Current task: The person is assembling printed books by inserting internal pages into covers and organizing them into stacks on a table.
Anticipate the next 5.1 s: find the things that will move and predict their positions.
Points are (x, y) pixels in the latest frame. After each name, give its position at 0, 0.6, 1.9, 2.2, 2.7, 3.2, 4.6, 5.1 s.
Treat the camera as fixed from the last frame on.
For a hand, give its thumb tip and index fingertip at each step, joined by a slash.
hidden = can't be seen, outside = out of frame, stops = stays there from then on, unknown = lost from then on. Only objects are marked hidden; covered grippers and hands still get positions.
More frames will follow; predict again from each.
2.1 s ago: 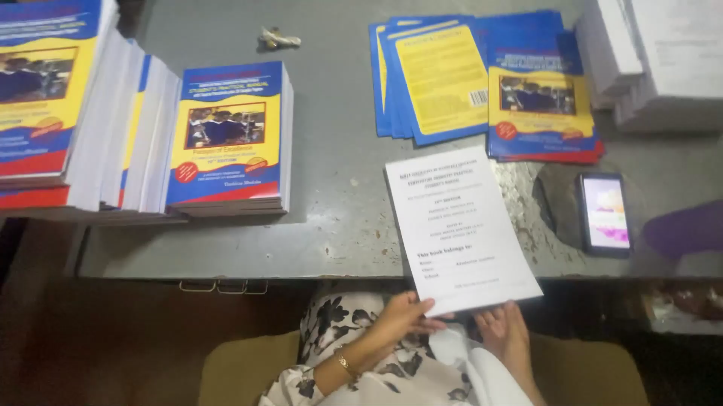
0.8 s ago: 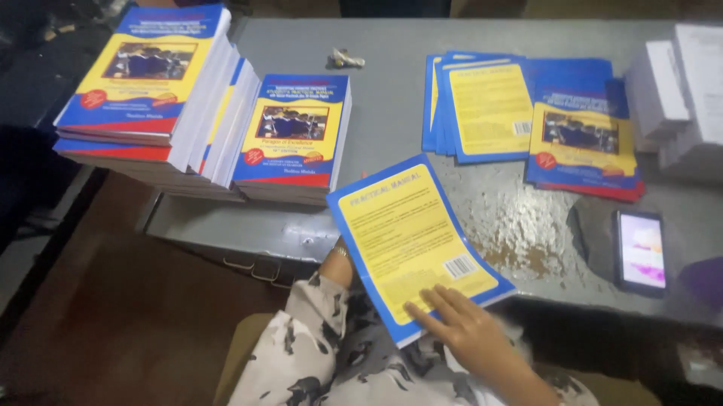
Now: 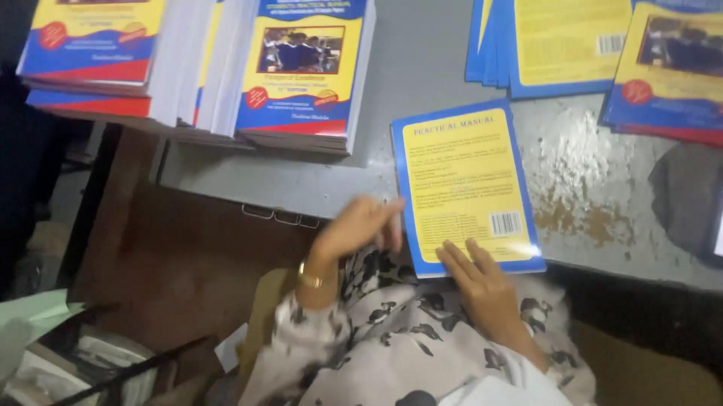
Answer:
white block of printed pages: hidden hidden (411, 244) (424, 230) (422, 229) (416, 243) (457, 186) (455, 187)
blue and yellow back cover sheet: (467, 188) (458, 190) (458, 189) (460, 178) (459, 179) (457, 186) (599, 169) (606, 197)
left hand: (406, 201)/(399, 246) (395, 257)/(397, 238) (399, 254)/(395, 239) (399, 251)/(394, 237) (401, 251)/(394, 237) (394, 223)/(407, 220) (504, 164)/(510, 134) (515, 175)/(519, 141)
right hand: (478, 274)/(442, 251) (435, 268)/(424, 251) (445, 260)/(438, 250) (466, 253)/(471, 250) (462, 252)/(467, 246) (437, 259)/(449, 252) (652, 278)/(686, 287) (648, 280)/(681, 266)

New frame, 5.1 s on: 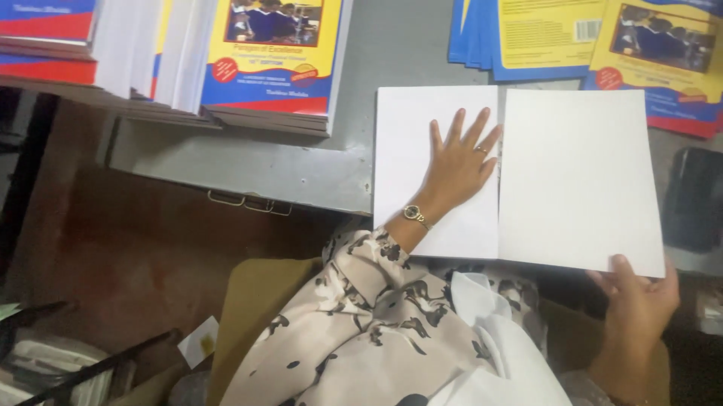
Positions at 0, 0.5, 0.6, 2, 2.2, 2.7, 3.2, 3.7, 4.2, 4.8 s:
white block of printed pages: (436, 171) (434, 170) (435, 170) (431, 173) (434, 174) (450, 193) (486, 196) (497, 193) (495, 192) (483, 188)
blue and yellow back cover sheet: (578, 180) (587, 184) (598, 190) (554, 2) stops
left hand: (496, 159)/(499, 125) (494, 159)/(497, 124) (495, 159)/(498, 125) (347, 204)/(353, 225) (378, 227)/(374, 246) (368, 214)/(368, 198) (394, 194)/(385, 183) (412, 200)/(388, 160) (403, 189)/(377, 159) (388, 180)/(378, 168)
right hand: (616, 258)/(645, 244) (613, 267)/(637, 260) (626, 272)/(647, 269) (446, 254)/(459, 213) (414, 279)/(417, 230) (512, 266)/(498, 253) (558, 231)/(572, 227) (564, 221)/(605, 180) (559, 214)/(601, 174) (527, 206)/(561, 184)

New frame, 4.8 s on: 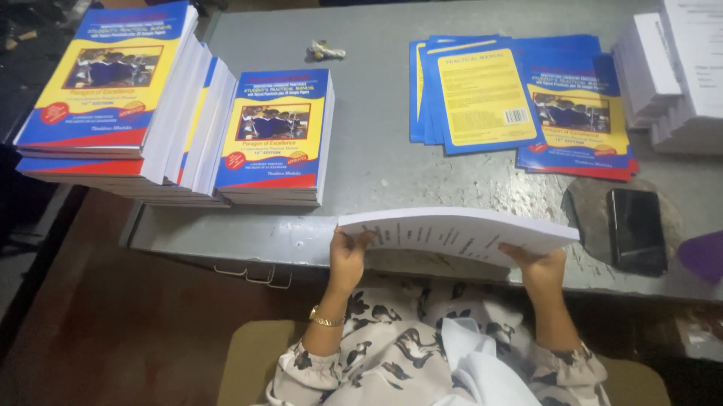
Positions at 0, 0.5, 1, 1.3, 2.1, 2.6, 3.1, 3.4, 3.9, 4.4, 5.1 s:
white block of printed pages: (456, 233) (454, 233) (460, 239) (492, 216) outside outside outside outside outside hidden hidden
left hand: (375, 233)/(365, 225) (373, 238)/(370, 227) (385, 258)/(386, 243) (417, 232)/(417, 220) (669, 39)/(666, 31) (680, 49)/(676, 43) (680, 50)/(672, 48) (675, 51)/(669, 50) (632, 82)/(604, 66) (288, 198)/(279, 187) (317, 193)/(304, 176)
right hand: (496, 246)/(522, 225) (503, 250)/(507, 239) (517, 263)/(519, 250) (605, 210)/(566, 204) (531, 220)/(521, 213) (534, 220)/(521, 212) (535, 219)/(521, 212) (534, 218)/(519, 212) (525, 222)/(515, 215) (534, 227)/(525, 222) (534, 217)/(525, 211)

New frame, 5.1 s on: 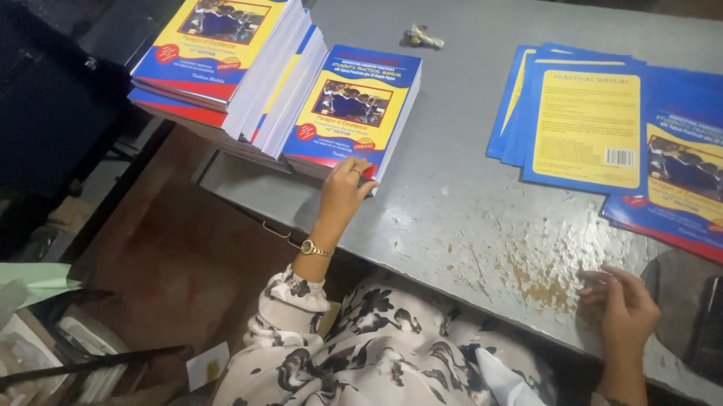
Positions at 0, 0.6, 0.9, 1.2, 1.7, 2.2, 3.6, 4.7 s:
book with blue, yellow and red cover: (351, 109) (354, 109) (352, 109) (357, 118) (359, 118) (370, 149) (483, 283) (531, 258)
left hand: (376, 184)/(369, 164) (372, 170)/(369, 160) (375, 172)/(372, 160) (395, 190)/(385, 180) (376, 179)/(391, 176) (403, 212)/(407, 203) (393, 294)/(395, 318) (420, 238)/(424, 227)
right hand: (608, 279)/(599, 268) (611, 279)/(602, 268) (611, 279)/(601, 268) (610, 277)/(602, 267) (612, 281)/(604, 270) (608, 278)/(602, 269) (543, 343)/(536, 339) (593, 312)/(619, 304)

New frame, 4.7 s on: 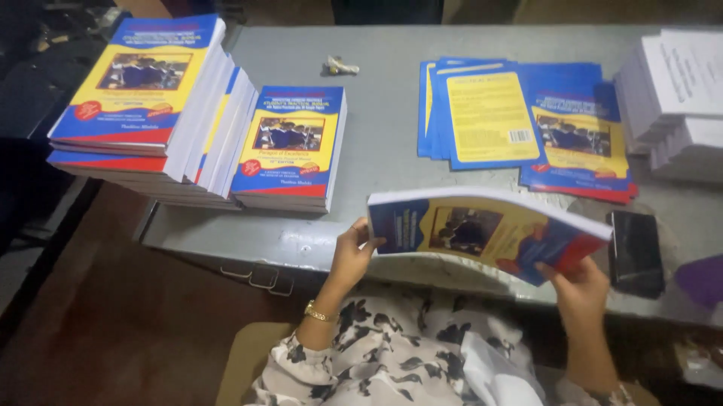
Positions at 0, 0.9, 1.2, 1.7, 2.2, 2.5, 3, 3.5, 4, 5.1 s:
book with blue, yellow and red cover: (480, 233) (474, 245) (472, 246) (465, 242) (455, 283) (491, 268) (480, 250) (467, 239) (457, 232) (456, 229)
left hand: (384, 238)/(384, 227) (388, 233)/(386, 217) (385, 233)/(385, 221) (384, 234)/(382, 227) (389, 252)/(393, 245) (397, 199)/(412, 214) (436, 261)/(428, 250) (421, 241)/(411, 234) (436, 277)/(438, 253) (457, 285)/(447, 281)
right hand: (539, 265)/(556, 253) (523, 261)/(530, 250) (525, 263)/(529, 251) (532, 264)/(531, 257) (507, 316)/(507, 302) (521, 321)/(523, 308) (492, 310)/(500, 304) (515, 314)/(502, 313) (511, 311)/(521, 297) (486, 299)/(490, 272)

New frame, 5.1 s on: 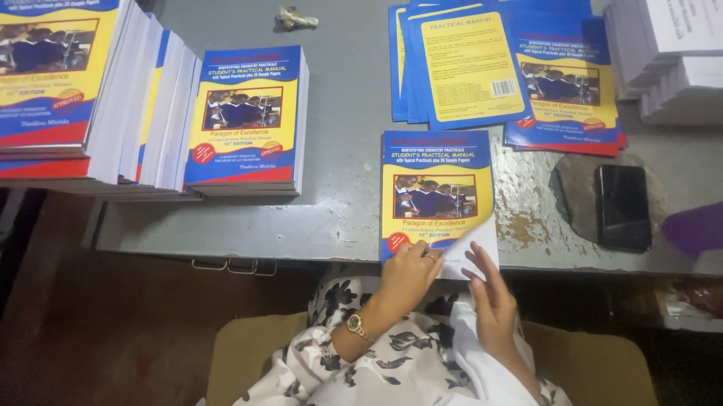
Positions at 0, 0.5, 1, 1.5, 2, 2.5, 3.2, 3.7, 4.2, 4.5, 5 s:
left hand: (443, 260)/(433, 257) (420, 255)/(413, 262) (352, 255)/(353, 271) (333, 227)/(288, 184) (376, 212)/(386, 144) (399, 210)/(413, 160) (338, 184)/(339, 168) (330, 181)/(337, 160) (377, 179)/(387, 156) (357, 175)/(361, 152) (333, 187)/(333, 162)
right hand: (473, 279)/(477, 248) (453, 190)/(459, 171) (405, 189)/(397, 169) (393, 194)/(396, 171) (402, 194)/(404, 169) (408, 183)/(399, 160) (391, 163)/(386, 148) (394, 158)/(394, 136) (415, 173)/(411, 143) (395, 172)/(391, 148) (386, 164)/(382, 143)

